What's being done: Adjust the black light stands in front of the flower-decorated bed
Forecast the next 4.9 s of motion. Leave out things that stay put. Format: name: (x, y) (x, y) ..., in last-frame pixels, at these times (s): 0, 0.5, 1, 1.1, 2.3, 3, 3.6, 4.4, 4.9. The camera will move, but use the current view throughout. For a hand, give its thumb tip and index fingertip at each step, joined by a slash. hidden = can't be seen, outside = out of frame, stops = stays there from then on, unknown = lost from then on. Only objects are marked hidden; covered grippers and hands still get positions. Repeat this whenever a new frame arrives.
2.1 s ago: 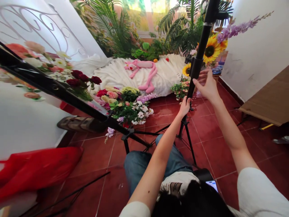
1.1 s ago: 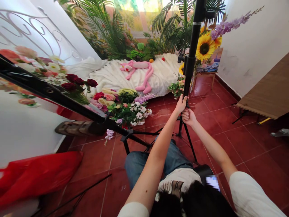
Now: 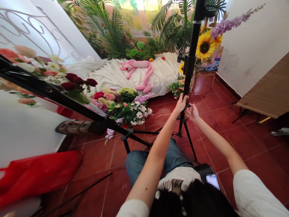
black light stand with round reflector lamp: (85, 111) (85, 111) (85, 111) (85, 111) (85, 111) (85, 111) (82, 115) (70, 112) (80, 110)
left hand: (187, 95)/(188, 97) (186, 95)/(188, 96) (186, 96)/(188, 96) (186, 96)/(188, 96) (187, 95)/(187, 98) (119, 120)/(123, 125) (84, 113)/(103, 115) (82, 113)/(102, 117) (81, 116)/(103, 117)
right hand: (189, 102)/(188, 110) (186, 108)/(190, 106) (187, 105)/(188, 105) (190, 105)/(189, 106) (187, 103)/(188, 110) (188, 103)/(190, 111) (175, 111)/(176, 117) unknown

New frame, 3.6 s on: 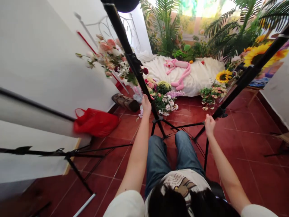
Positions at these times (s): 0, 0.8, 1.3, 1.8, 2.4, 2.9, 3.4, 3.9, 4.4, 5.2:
black light stand with round reflector lamp: (146, 93) (143, 89) (145, 90) (145, 91) (145, 89) (145, 89) (141, 90) (145, 95) (147, 97) (148, 97)
left hand: (144, 93)/(152, 98) (143, 92)/(151, 99) (143, 94)/(152, 99) (143, 94)/(151, 99) (143, 94)/(152, 99) (143, 94)/(152, 99) (143, 93)/(153, 98) (157, 101)/(151, 100) stops

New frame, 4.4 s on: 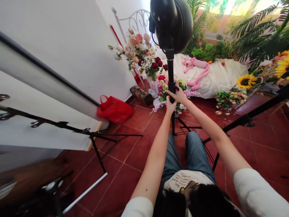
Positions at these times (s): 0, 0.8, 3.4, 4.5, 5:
black light stand with boxy LED lamp: (256, 110) (256, 110) (256, 110) (256, 110) (264, 104)
left hand: (177, 99)/(172, 98) (177, 100)/(172, 98) (177, 100)/(172, 98) (206, 108)/(202, 106) (261, 105)/(259, 112)
right hand: (165, 91)/(168, 82) (176, 95)/(173, 92) (176, 90)/(172, 94) (237, 126)/(234, 127) (249, 123)/(247, 123)

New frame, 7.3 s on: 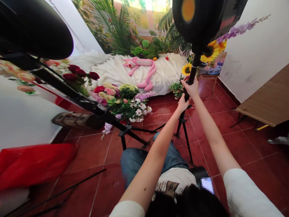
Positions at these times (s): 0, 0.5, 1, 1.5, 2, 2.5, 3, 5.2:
black light stand with boxy LED lamp: (188, 91) (187, 94) (187, 93) (187, 93) (187, 93) (188, 93) (188, 94) (183, 96)
left hand: (192, 97)/(189, 94) (191, 97)/(190, 94) (193, 96)/(190, 96) (192, 96)/(190, 95) (192, 96)/(190, 96) (191, 96)/(190, 96) (172, 109)/(172, 106) (107, 111)/(104, 113)
right hand: (180, 80)/(183, 78) (186, 84)/(191, 80) (189, 108)/(190, 107) (187, 104)/(189, 112) (188, 102)/(194, 109) (186, 106)/(190, 107) (185, 104)/(188, 111) (108, 105)/(112, 110)

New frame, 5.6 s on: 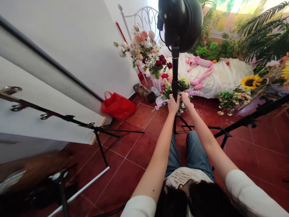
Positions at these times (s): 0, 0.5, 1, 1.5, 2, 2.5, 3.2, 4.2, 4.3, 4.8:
right hand: (180, 91)/(180, 95) (180, 90)/(177, 93) (178, 93)/(181, 91) (172, 83)/(173, 81) (179, 86)/(178, 81) (178, 89)/(176, 90) (181, 88)/(178, 95) (181, 94)/(179, 90) (181, 93)/(179, 90) (181, 92)/(178, 93)

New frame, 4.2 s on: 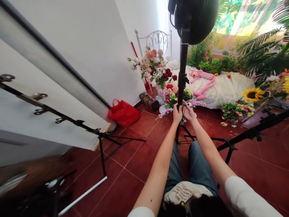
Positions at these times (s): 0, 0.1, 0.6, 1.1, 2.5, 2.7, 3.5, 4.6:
black light stand with boxy LED lamp: (265, 125) (265, 125) (265, 125) (265, 125) (265, 125) (268, 120) (267, 122) (274, 118)
black light stand with round reflector lamp: (180, 98) (180, 98) (180, 98) (180, 98) (192, 100) stops
left hand: (180, 106)/(180, 105) (180, 106)/(180, 105) (180, 106)/(179, 105) (180, 106)/(179, 105) (256, 121)/(255, 119) (263, 121)/(261, 126) (265, 122)/(259, 128) (261, 124)/(259, 126)
right hand: (185, 104)/(183, 100) (185, 104)/(184, 100) (185, 102)/(182, 103) (183, 100)/(185, 104) (262, 146)/(259, 142) (262, 141)/(260, 140) (251, 141)/(250, 135) (288, 102)/outside

